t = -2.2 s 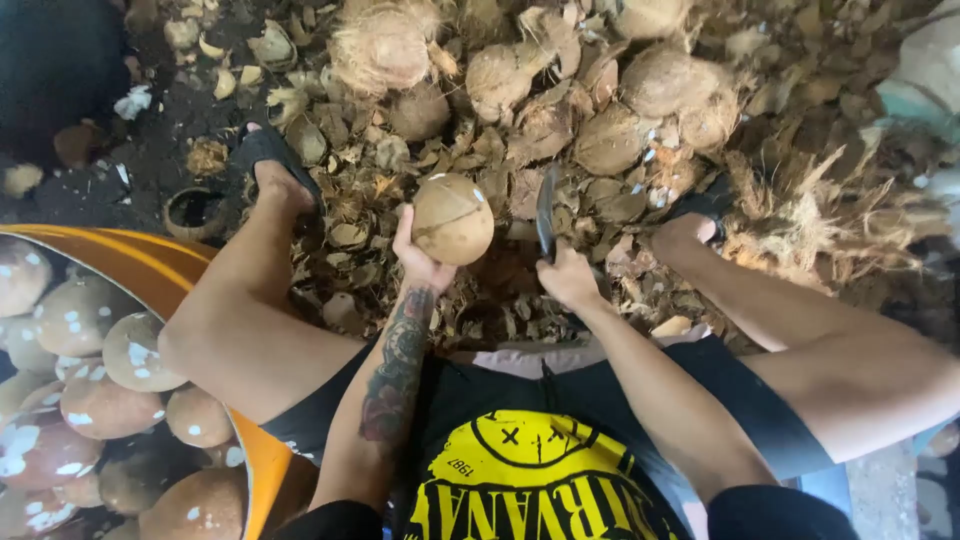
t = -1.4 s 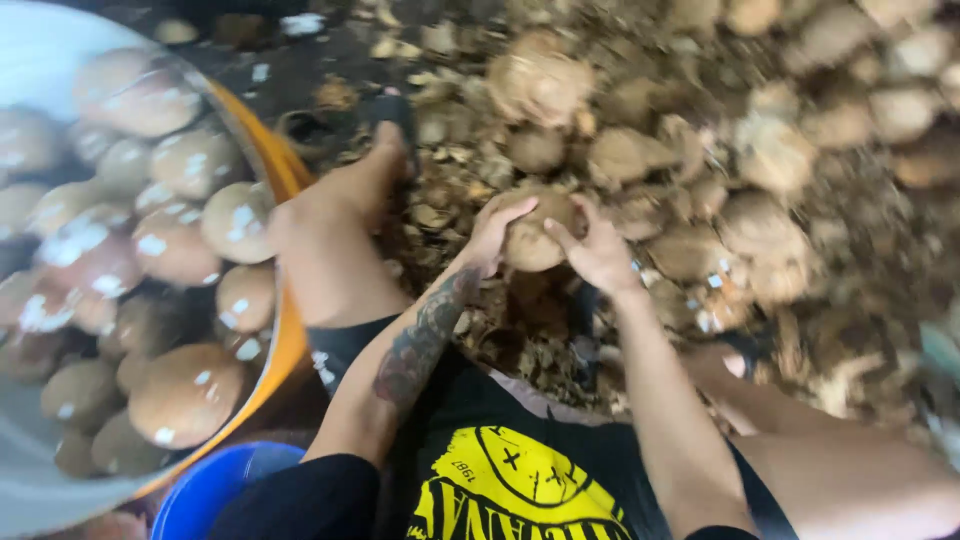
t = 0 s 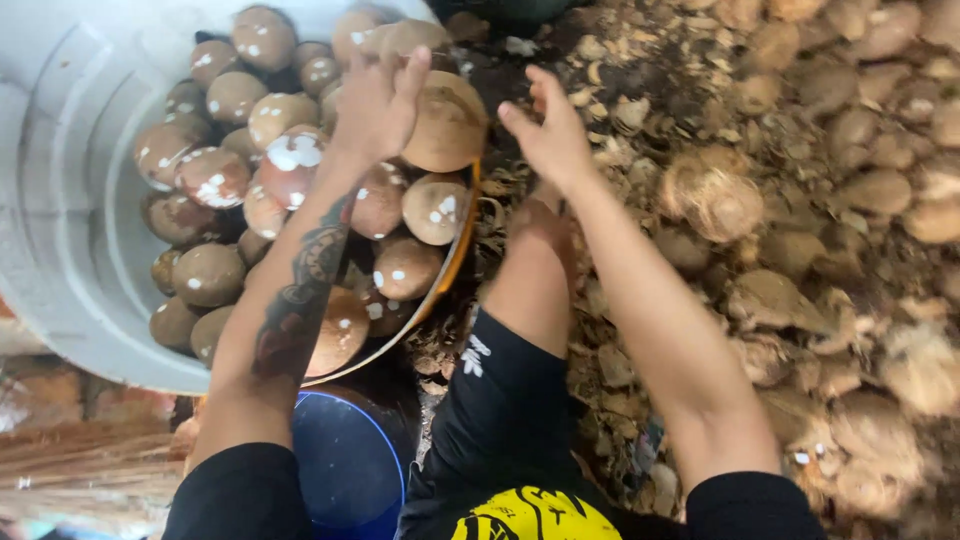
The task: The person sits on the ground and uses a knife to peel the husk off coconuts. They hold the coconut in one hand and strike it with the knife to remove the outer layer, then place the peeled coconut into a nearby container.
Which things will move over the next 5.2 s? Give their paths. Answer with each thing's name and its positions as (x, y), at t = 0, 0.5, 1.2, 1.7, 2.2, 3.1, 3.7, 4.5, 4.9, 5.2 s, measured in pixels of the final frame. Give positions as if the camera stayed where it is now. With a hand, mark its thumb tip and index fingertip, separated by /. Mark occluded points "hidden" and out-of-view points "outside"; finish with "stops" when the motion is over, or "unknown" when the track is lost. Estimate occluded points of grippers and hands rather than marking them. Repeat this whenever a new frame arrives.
curved knife with dark handle: (645, 450) (645, 450) (679, 430) (827, 518) (905, 530) outside (714, 432) (682, 452) outside (688, 464)
pale fibrous coconut: hidden hidden hidden (716, 336) (710, 339) (696, 340) (709, 398) (662, 343) (663, 347) (658, 357)
left hand: (421, 51)/(413, 93) (651, 250)/(648, 255) (697, 369)/(702, 361) (668, 362)/(698, 362) (685, 332)/(692, 309) (691, 333)/(676, 330) (725, 349)/(749, 347) (651, 291)/(656, 299) (657, 301)/(649, 308) (658, 302)/(652, 314)
right hand: (503, 107)/(528, 69) (764, 349)/(753, 340) (658, 477)/(664, 466) outside outside outside (708, 401)/(678, 399) (649, 489)/(650, 502) (740, 509)/(725, 502) (654, 498)/(649, 512)

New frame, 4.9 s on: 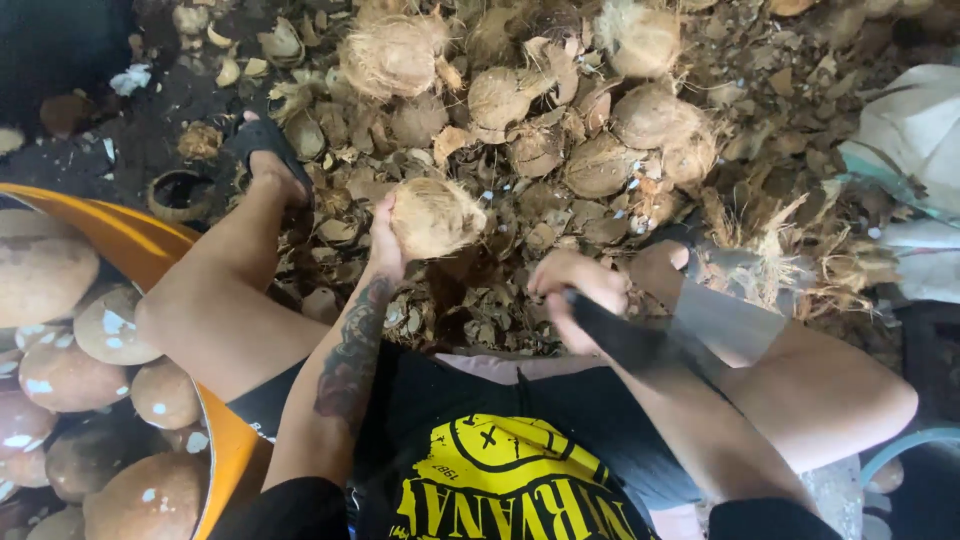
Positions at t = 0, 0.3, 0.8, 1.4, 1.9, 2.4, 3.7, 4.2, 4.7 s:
curved knife with dark handle: (660, 337) (542, 273) (521, 249) (523, 245) stops
pale fibrous coconut: (435, 218) (439, 228) (452, 249) (456, 296) (451, 251) (472, 227) (520, 238) (527, 251) (471, 215)
tuft of husk fibers: hidden hidden hidden hidden (439, 256) (525, 199) (559, 156) (657, 82) (767, 243)
left hand: (395, 188)/(413, 193) (395, 190)/(420, 195) (427, 221)/(456, 225) (462, 246)/(486, 235) (425, 223)/(457, 214) (437, 188)/(470, 194) (518, 225)/(549, 177) (484, 234)/(534, 215) (428, 192)/(464, 178)
right hand: (549, 288)/(540, 292) (543, 319)/(548, 332) (546, 304)/(556, 304) (522, 165)/(513, 225) (852, 138)/(891, 144) (651, 180)/(653, 191) (639, 33)/(597, 133) (748, 107)/(796, 89) (702, 267)/(719, 244)

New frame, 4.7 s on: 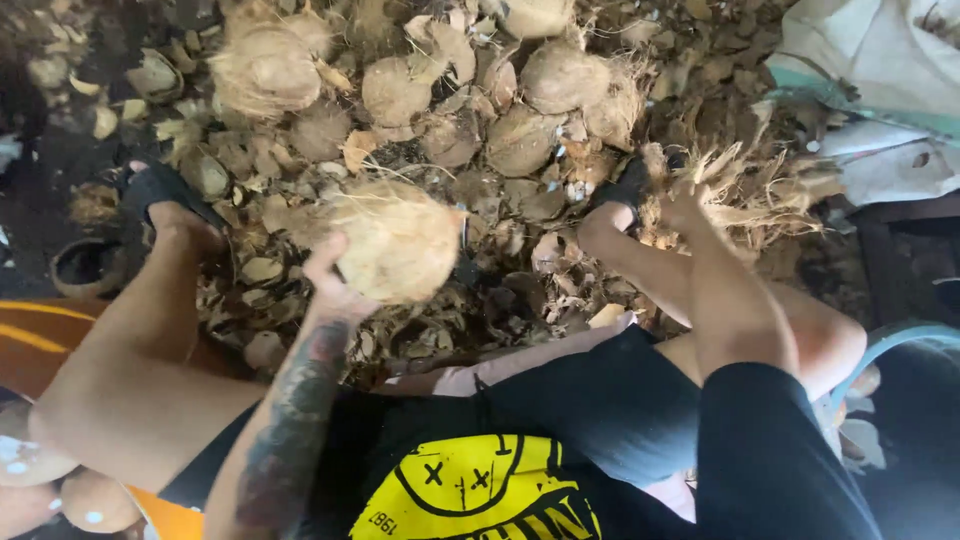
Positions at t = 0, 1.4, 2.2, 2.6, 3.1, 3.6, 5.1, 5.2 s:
curved knife with dark handle: (463, 252) (470, 250) (429, 300) (513, 322) (426, 269) (459, 286) (585, 334) (443, 298)
pale fibrous coconut: (393, 241) (342, 246) (366, 259) (368, 251) (369, 248) (370, 257) (365, 267) (363, 264)
tuft of husk fibers: (720, 183) (695, 217) stops
left hand: (343, 226)/(382, 198) (283, 235)/(324, 216) (325, 237)/(350, 225) (336, 241)/(339, 221) (317, 238)/(352, 226) (320, 235)/(356, 223) (315, 240)/(356, 231) (311, 241)/(356, 230)
right hand: (663, 217)/(676, 190) (499, 308)/(498, 275) (447, 349)/(459, 361) (438, 426)/(433, 415) (414, 354)/(422, 353) (466, 334)/(473, 345) (452, 338)/(454, 359) (454, 328)/(463, 355)

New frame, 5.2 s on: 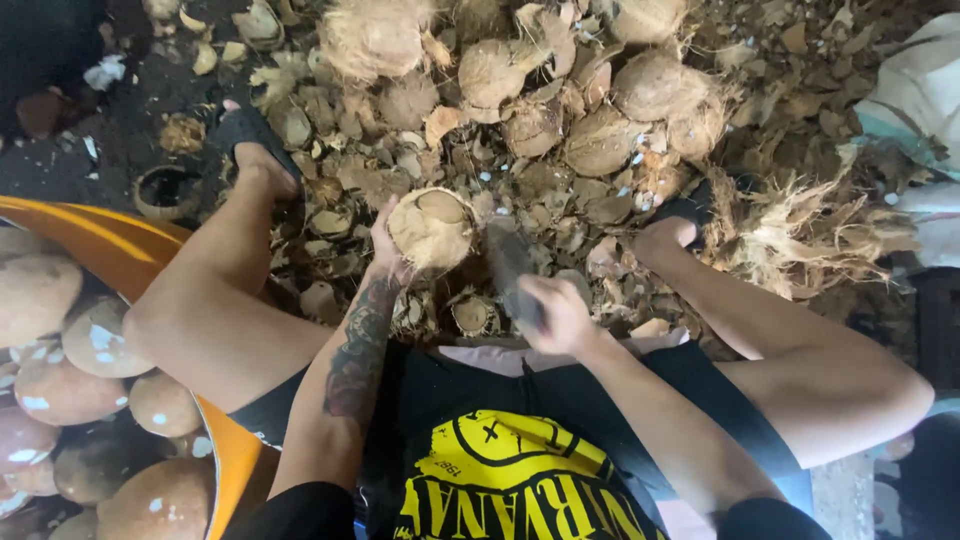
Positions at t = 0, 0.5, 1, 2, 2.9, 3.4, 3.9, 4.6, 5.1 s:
curved knife with dark handle: (511, 273) (677, 376) (636, 259) (524, 247) (496, 269) (535, 286) (644, 362) (520, 295) (490, 280)
left hand: (390, 197)/(431, 196) (405, 209)/(430, 200) (402, 211)/(420, 198) (403, 214)/(428, 203) (395, 197)/(431, 193) (418, 206)/(435, 202) (399, 202)/(434, 203) (391, 207)/(427, 204) (378, 201)/(415, 189)
right hand: (523, 302)/(525, 330) (519, 317)/(521, 327) (524, 310)/(553, 252) (525, 317)/(528, 334) (518, 329)/(526, 328) (516, 327)/(525, 329) (519, 327)/(528, 320) (514, 333)/(521, 351) (504, 339)/(512, 349)

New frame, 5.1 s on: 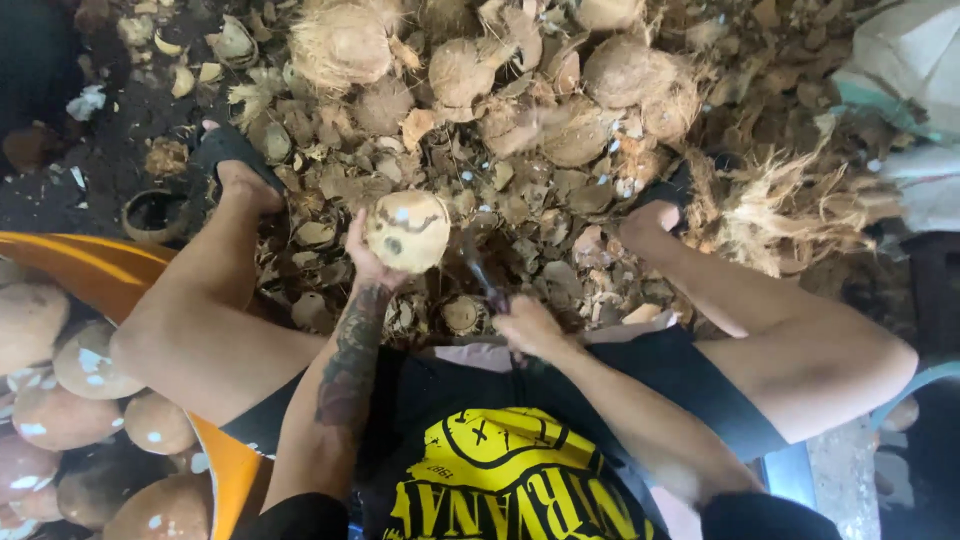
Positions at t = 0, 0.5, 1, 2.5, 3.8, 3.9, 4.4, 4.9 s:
curved knife with dark handle: (480, 273) (468, 266) (480, 266) (530, 281) (498, 257) (485, 256) (477, 250) (503, 265)
pale fibrous coconut: (408, 231) (418, 229) (414, 228) (442, 226) (443, 221) (437, 216) (427, 214) (422, 223)
left hand: (363, 203)/(400, 189) (375, 209)/(411, 200) (370, 209)/(404, 197) (430, 212)/(426, 200) (420, 204)/(429, 194) (405, 202)/(425, 193) (394, 200)/(419, 192) (387, 200)/(417, 196)
right hand: (498, 330)/(507, 340) (501, 326)/(506, 316) (505, 317)/(504, 323) (510, 310)/(516, 317) (506, 320)/(508, 326) (502, 325)/(504, 332) (499, 312)/(501, 306) (481, 289)/(484, 290)

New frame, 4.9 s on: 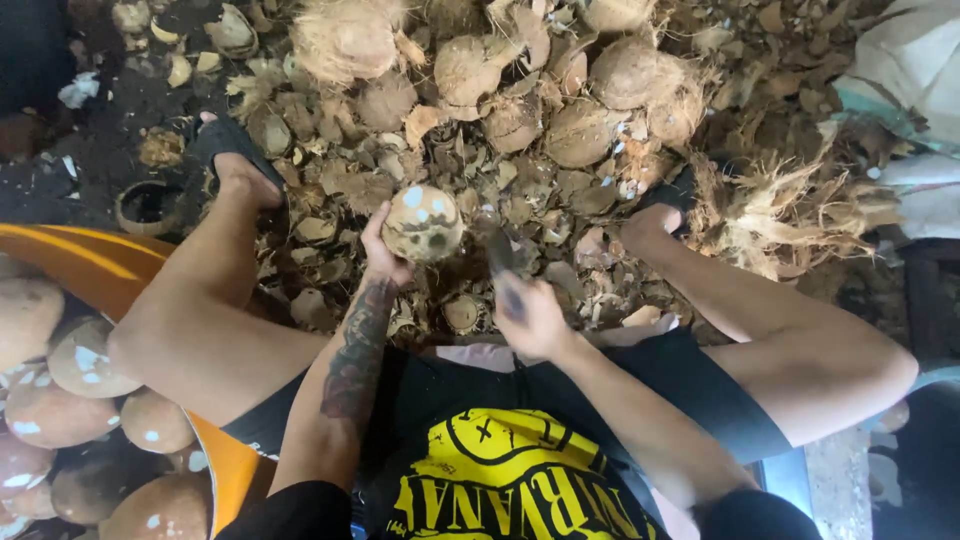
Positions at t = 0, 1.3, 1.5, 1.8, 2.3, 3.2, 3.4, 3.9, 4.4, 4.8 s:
curved knife with dark handle: (502, 267) (503, 264) (583, 291) (507, 278) (511, 283) (511, 270) (526, 261) (525, 272) (516, 285) (641, 334)
pale fibrous coconut: (422, 224) (417, 223) (420, 223) (430, 242) (423, 236) (440, 247) (432, 230) (435, 233) (433, 235) (431, 242)
left hand: (387, 200)/(416, 196) (372, 201)/(413, 196) (385, 198)/(419, 199) (389, 206)/(431, 204) (384, 200)/(424, 199) (418, 218)/(437, 216) (382, 204)/(428, 192) (396, 207)/(428, 199) (393, 204)/(427, 198) (406, 208)/(423, 209)
right hand: (480, 292)/(483, 292) (507, 327)/(508, 336) (509, 317)/(515, 315) (513, 332)/(520, 349) (509, 328)/(510, 329) (512, 318)/(516, 292) (524, 316)/(533, 333) (527, 320)/(531, 333) (516, 321)/(518, 335) (504, 316)/(504, 297)

